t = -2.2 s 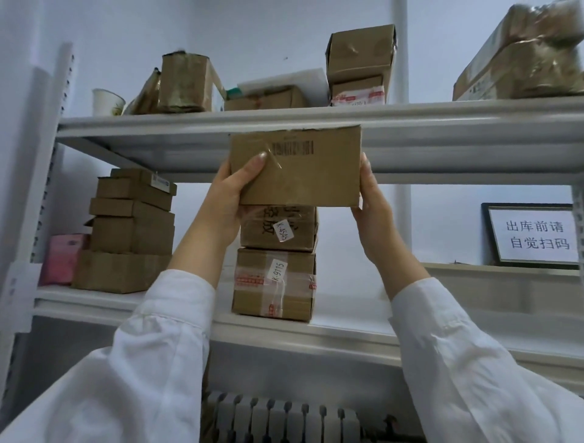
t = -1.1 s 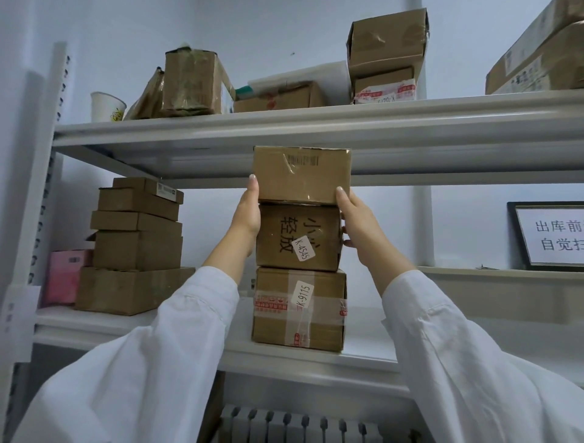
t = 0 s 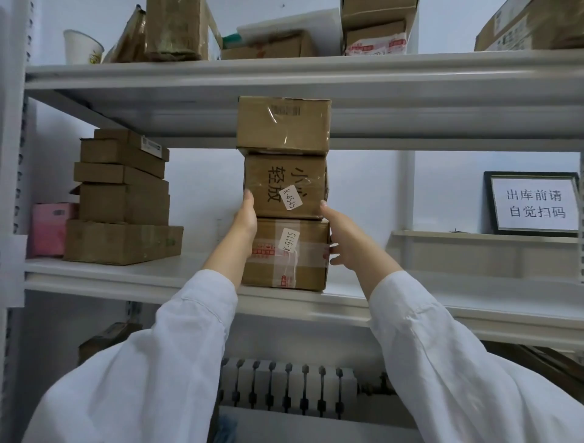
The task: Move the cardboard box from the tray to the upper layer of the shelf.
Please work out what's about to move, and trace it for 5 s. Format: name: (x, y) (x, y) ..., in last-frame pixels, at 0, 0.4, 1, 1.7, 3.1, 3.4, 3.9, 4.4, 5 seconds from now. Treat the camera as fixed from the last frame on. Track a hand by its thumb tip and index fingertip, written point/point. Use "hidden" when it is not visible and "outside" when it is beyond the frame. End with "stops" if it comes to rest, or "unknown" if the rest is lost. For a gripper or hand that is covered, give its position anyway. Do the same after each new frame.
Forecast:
cardboard box with blue and white tape: hidden hidden (473, 439) (473, 439) (422, 417) (413, 396) (396, 316) (375, 252) (386, 271)
left hand: (246, 187)/(253, 205) (251, 193)/(247, 213) (318, 267)/(331, 266) (425, 386)/(430, 387) (360, 381)/(394, 422) (336, 378)/(367, 421) (320, 338)/(338, 316) (378, 274)/(352, 252) (364, 272)/(333, 263)
right hand: (318, 201)/(322, 221) (323, 209)/(325, 224) (374, 271)/(365, 276) (472, 369)/(476, 358) (470, 360)/(482, 361) (461, 350)/(474, 359) (463, 272)/(459, 293) (449, 248)/(445, 236) (412, 290)/(413, 269)

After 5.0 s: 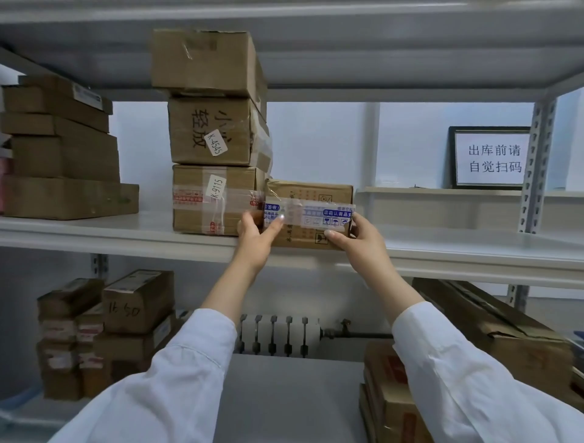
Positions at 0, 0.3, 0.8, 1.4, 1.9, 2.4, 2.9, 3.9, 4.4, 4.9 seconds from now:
cardboard box with red printed stamps: (394, 393) (394, 393) (394, 393) (394, 393) (414, 395) (399, 390) (365, 363) (325, 294) (324, 183) (317, 123)
left hand: (283, 215)/(261, 209) (272, 222)/(262, 217) (266, 234)/(257, 221) (328, 309)/(331, 304) (388, 371)/(370, 402) (380, 380)/(385, 401) (315, 346)/(337, 380) (244, 307)/(273, 309) (226, 193)/(255, 196) (274, 127)/(263, 114)
right hand: (326, 230)/(332, 212) (323, 228)/(327, 211) (337, 225)/(346, 207) (391, 300)/(386, 301) (398, 353)/(416, 356) (406, 355)/(417, 355) (403, 307)/(407, 317) (366, 243)/(375, 261) (402, 132)/(392, 145) (381, 114)/(378, 108)

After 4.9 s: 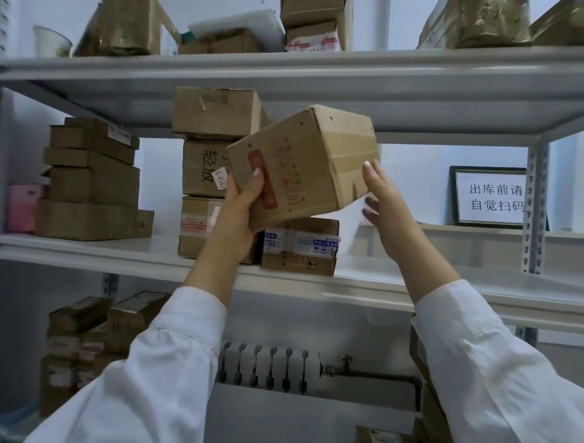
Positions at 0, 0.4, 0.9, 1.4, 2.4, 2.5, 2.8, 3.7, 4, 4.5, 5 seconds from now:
cardboard box with red printed stamps: (303, 166) (310, 178) (311, 182) (305, 183) (299, 187) stops
small taped cardboard box with shipping label: (385, 436) (385, 436) (385, 436) (385, 436) (385, 436) (385, 436) (385, 436) outside outside (375, 432) (353, 389)
left hand: (266, 169)/(260, 157) (298, 173)/(271, 159) (269, 185)/(263, 191) (264, 202)/(261, 221) (287, 242)/(283, 228) (298, 259)/(308, 250) (322, 309)/(337, 305) outside outside (350, 420)/(345, 438) (309, 358)/(319, 390)
right hand: (358, 160)/(360, 154) (337, 196)/(329, 190) (331, 198)/(328, 203) (323, 203)/(320, 211) (350, 241)/(348, 233) (360, 256)/(351, 255) (378, 308)/(370, 309) (392, 442)/outside outside (393, 408)/(392, 409) (376, 352)/(392, 357)

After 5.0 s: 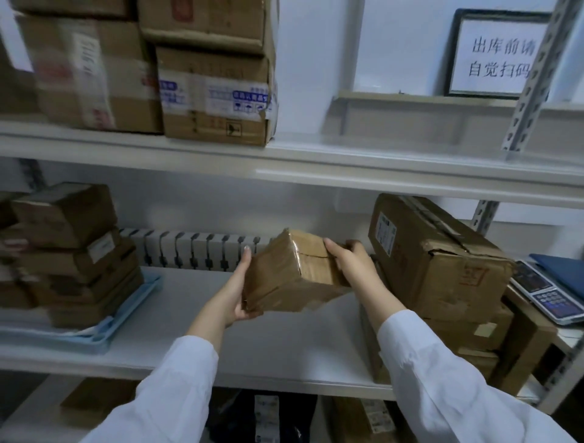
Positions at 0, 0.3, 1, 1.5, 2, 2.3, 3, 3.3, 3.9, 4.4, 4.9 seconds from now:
small taped cardboard box with shipping label: (294, 272) (287, 238) (268, 144) outside outside outside outside outside outside stops
left hand: (248, 245)/(265, 274) (264, 247)/(241, 216) (211, 119)/(200, 70) outside unknown
right hand: (324, 236)/(343, 240) (330, 196)/(345, 212) (333, 96)/(323, 138) outside unknown

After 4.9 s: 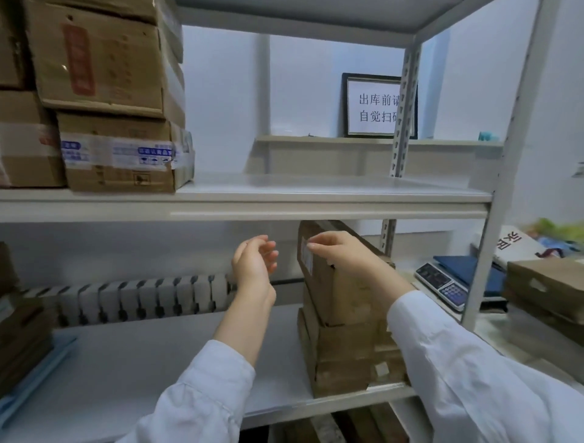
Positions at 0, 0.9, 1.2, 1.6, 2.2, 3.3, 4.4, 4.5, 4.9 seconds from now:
long worn cardboard box with red characters: (342, 274) (346, 272) (332, 274) (312, 283) (308, 310) (272, 181) (233, 142) stops
left hand: (260, 244)/(267, 239) (336, 242)/(324, 284) (307, 256)/(324, 282) (258, 264)/(267, 290) (226, 269)/(241, 298) (151, 198)/(192, 203) (152, 117)/(174, 135) (155, 123)/(174, 136) (168, 138)/(169, 153)
right hand: (305, 244)/(306, 239) (357, 245)/(365, 248) (341, 241)/(351, 244) (331, 241)/(350, 247) (370, 237)/(410, 249) (308, 162)/(338, 124) (259, 173)/(260, 143) (257, 173)/(255, 145) (257, 180)/(252, 156)

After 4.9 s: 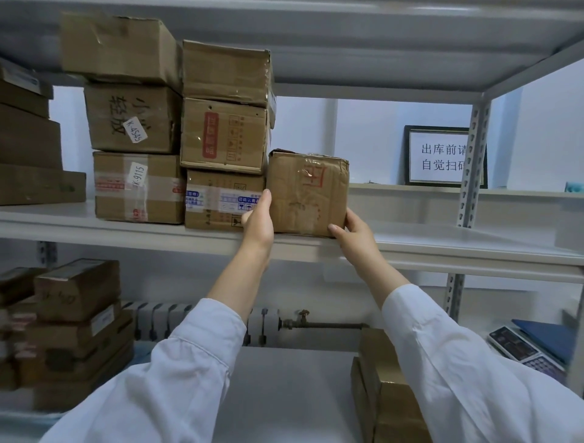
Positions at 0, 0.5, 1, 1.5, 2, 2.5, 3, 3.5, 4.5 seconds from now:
long worn cardboard box with red characters: (308, 194) (303, 216) stops
plain cardboard box with white side label: (391, 370) (391, 370) (391, 370) (403, 370) (399, 370) (377, 361) (379, 363) (357, 330) (340, 149)
left hand: (267, 192)/(261, 201) (287, 253)/(279, 258) (347, 308)/(351, 314) (370, 356)/(361, 365) (386, 366)/(396, 388) (361, 359)/(366, 372) (333, 341)/(353, 365) (281, 302)/(325, 332) (274, 145)/(294, 147)
right hand: (331, 227)/(327, 206) (361, 252)/(353, 249) (406, 316)/(403, 315) (415, 355)/(430, 353) (407, 354)/(419, 352) (417, 363)/(417, 382) (419, 311)/(423, 320) (409, 282)/(407, 298) (450, 100)/(429, 132)

